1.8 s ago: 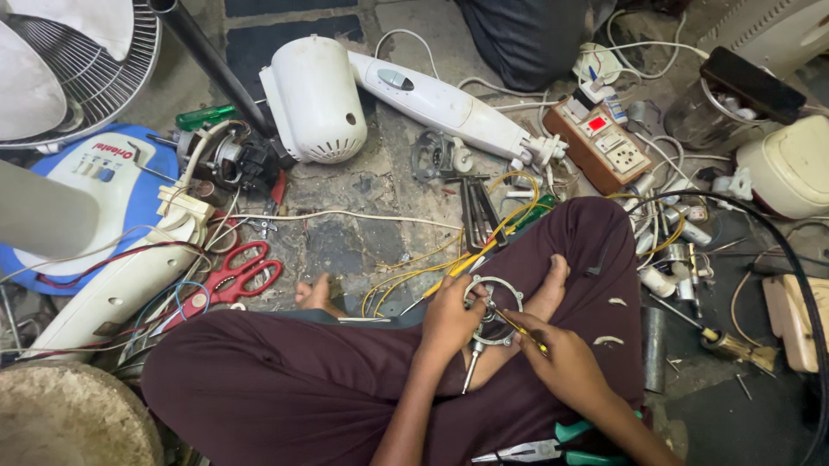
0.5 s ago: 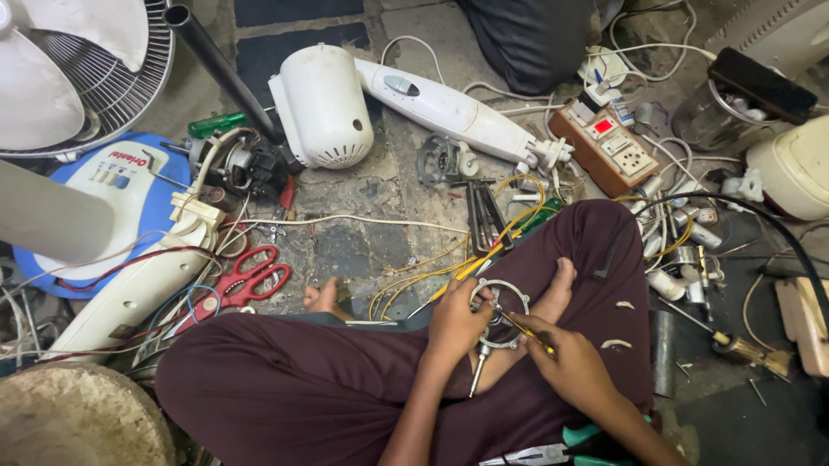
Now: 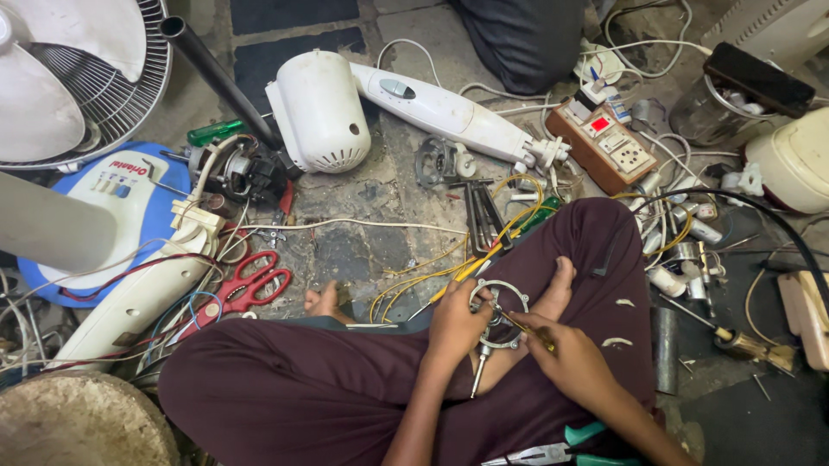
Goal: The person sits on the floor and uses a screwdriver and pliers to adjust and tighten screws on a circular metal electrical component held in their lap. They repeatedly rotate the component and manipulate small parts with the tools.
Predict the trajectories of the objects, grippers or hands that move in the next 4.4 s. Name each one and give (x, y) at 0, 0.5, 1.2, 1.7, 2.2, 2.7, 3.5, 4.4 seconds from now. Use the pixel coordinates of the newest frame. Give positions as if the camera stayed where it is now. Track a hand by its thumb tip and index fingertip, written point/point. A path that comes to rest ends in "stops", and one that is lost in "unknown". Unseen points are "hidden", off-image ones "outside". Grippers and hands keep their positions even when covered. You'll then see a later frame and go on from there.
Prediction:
small yellow screwdriver: (531, 333) hidden hidden hidden hidden (475, 279) hidden (535, 310)
left hand: (487, 306)/(485, 296) (487, 302)/(480, 292) (486, 306)/(482, 290) (493, 312)/(477, 276) (490, 303)/(486, 288) (494, 308)/(489, 288) (486, 283)/(492, 292) (499, 293)/(497, 296)
right hand: (527, 339)/(514, 314) (516, 317)/(503, 310) (483, 296)/(482, 282) (476, 299)/(478, 259) (465, 307)/(480, 286) (470, 301)/(487, 276) (539, 333)/(519, 315) (548, 321)/(534, 304)

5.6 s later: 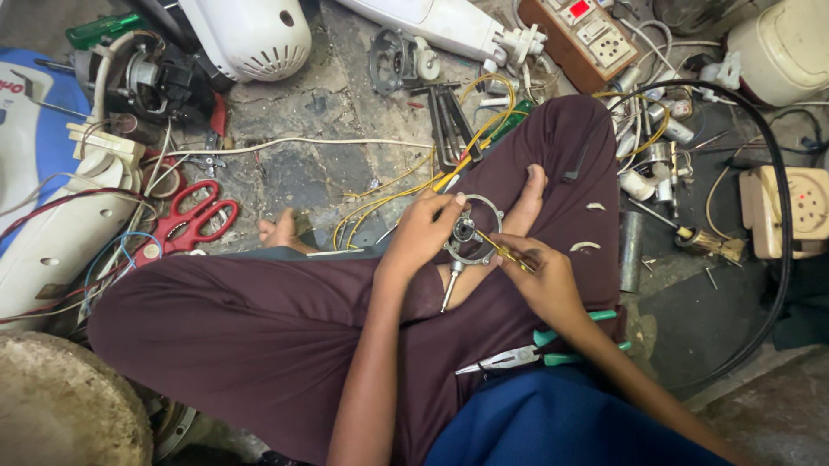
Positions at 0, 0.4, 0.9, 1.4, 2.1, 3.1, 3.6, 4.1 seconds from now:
small yellow screwdriver: (506, 252) (506, 248) (504, 244) (501, 235) hidden hidden hidden (513, 236)
right hand: (502, 262)/(496, 239) (503, 261)/(497, 240) (504, 255)/(496, 230) (502, 246)/(486, 220) (507, 232)/(480, 218) (499, 242)/(474, 224) (489, 268)/(459, 225) (491, 229)/(495, 235)

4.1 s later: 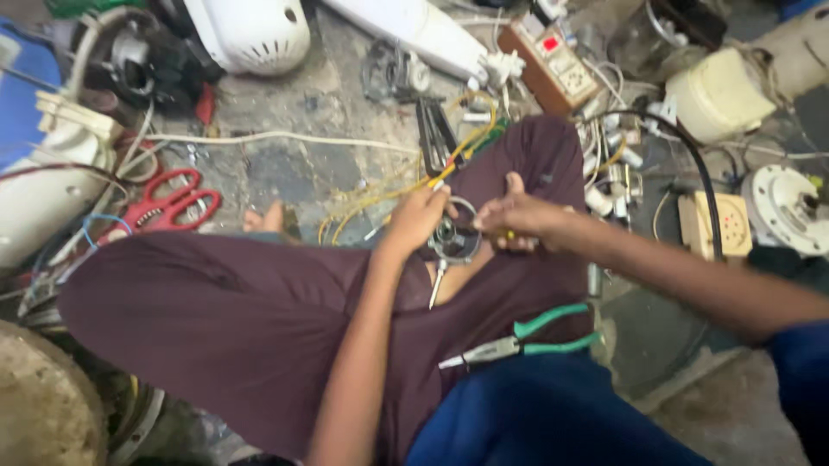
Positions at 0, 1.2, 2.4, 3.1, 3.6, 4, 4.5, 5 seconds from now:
left hand: (446, 190)/(450, 214) (445, 190)/(444, 213) (446, 186)/(448, 209) (449, 183)/(451, 207) (457, 218)/(449, 211) (451, 218)/(445, 212) stops
right hand: (480, 226)/(482, 233) (480, 233)/(467, 224) (486, 250)/(475, 240) stops

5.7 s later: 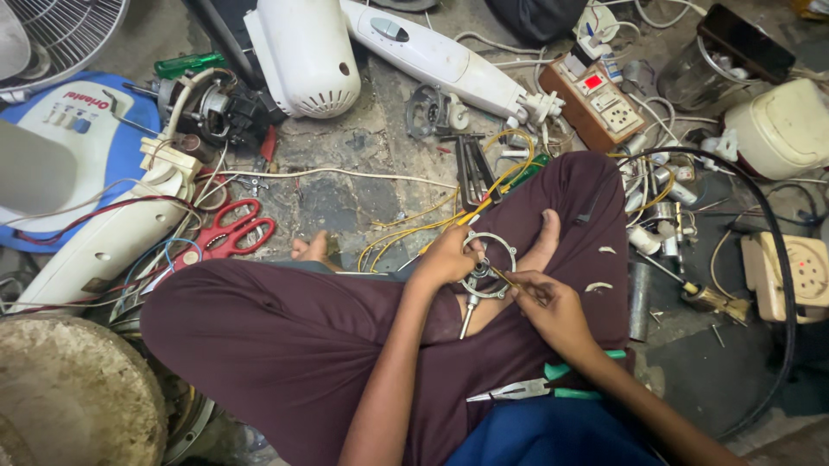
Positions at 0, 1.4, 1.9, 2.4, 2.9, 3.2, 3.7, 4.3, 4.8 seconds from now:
left hand: (480, 255)/(473, 250) (472, 234)/(470, 246) (477, 237)/(476, 242) (482, 237)/(475, 243) (472, 257)/(469, 250) (470, 257)/(467, 251) (473, 260)/(472, 252) (476, 251)/(473, 252) (456, 229)/(467, 240)
right hand: (516, 293)/(507, 278) (502, 265)/(502, 265) (498, 263)/(494, 264) (504, 259)/(505, 263) (499, 270)/(501, 267) (517, 281)/(509, 277) (525, 298)/(515, 275) (523, 297)/(513, 271) (528, 287)/(513, 265)

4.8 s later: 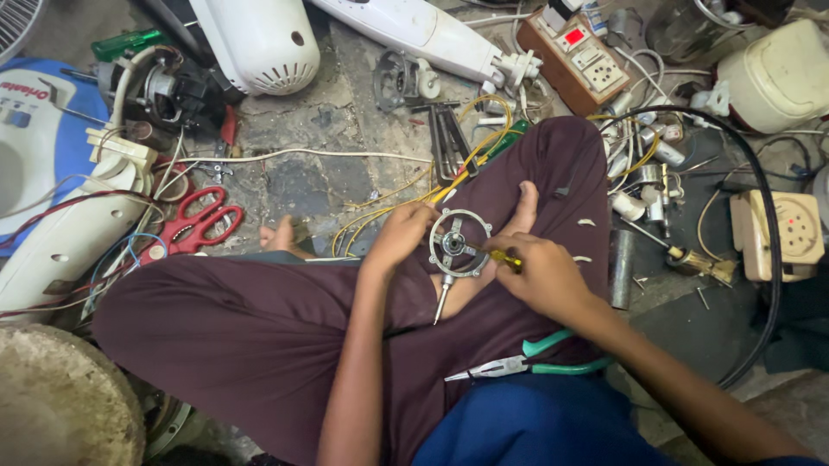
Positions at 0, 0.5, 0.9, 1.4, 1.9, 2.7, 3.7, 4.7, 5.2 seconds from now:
left hand: (430, 207)/(443, 218) (445, 230)/(445, 235) (448, 237)/(441, 232) (449, 237)/(442, 233) (444, 225)/(435, 219) (450, 193)/(445, 210) (446, 197)/(454, 218) stops
right hand: (501, 267)/(486, 245) (508, 275)/(493, 249) (504, 275)/(489, 248) (504, 275)/(488, 249) (492, 258)/(471, 237) (494, 235)/(472, 225) (481, 242)/(465, 230) (489, 263)/(479, 236) (488, 270)/(479, 248)

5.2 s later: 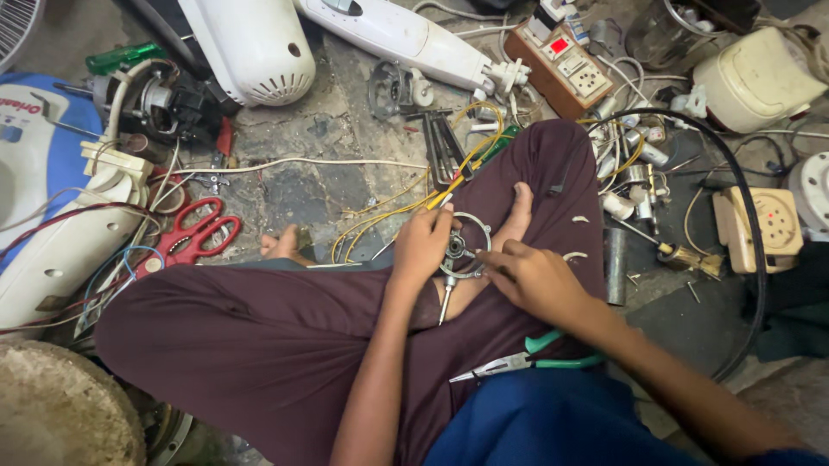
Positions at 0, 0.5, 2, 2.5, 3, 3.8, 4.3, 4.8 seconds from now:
left hand: (449, 208)/(455, 226) (450, 208)/(455, 225) (441, 210)/(452, 218) (439, 204)/(449, 212) (440, 211)/(444, 210) (448, 212)/(458, 217) stops
right hand: (492, 278)/(482, 258) (499, 263)/(487, 246) (469, 239)/(472, 244) (467, 238)/(465, 240) (504, 272)/(489, 263) (491, 279)/(476, 254) (497, 272)/(485, 247) (496, 270)/(482, 251)

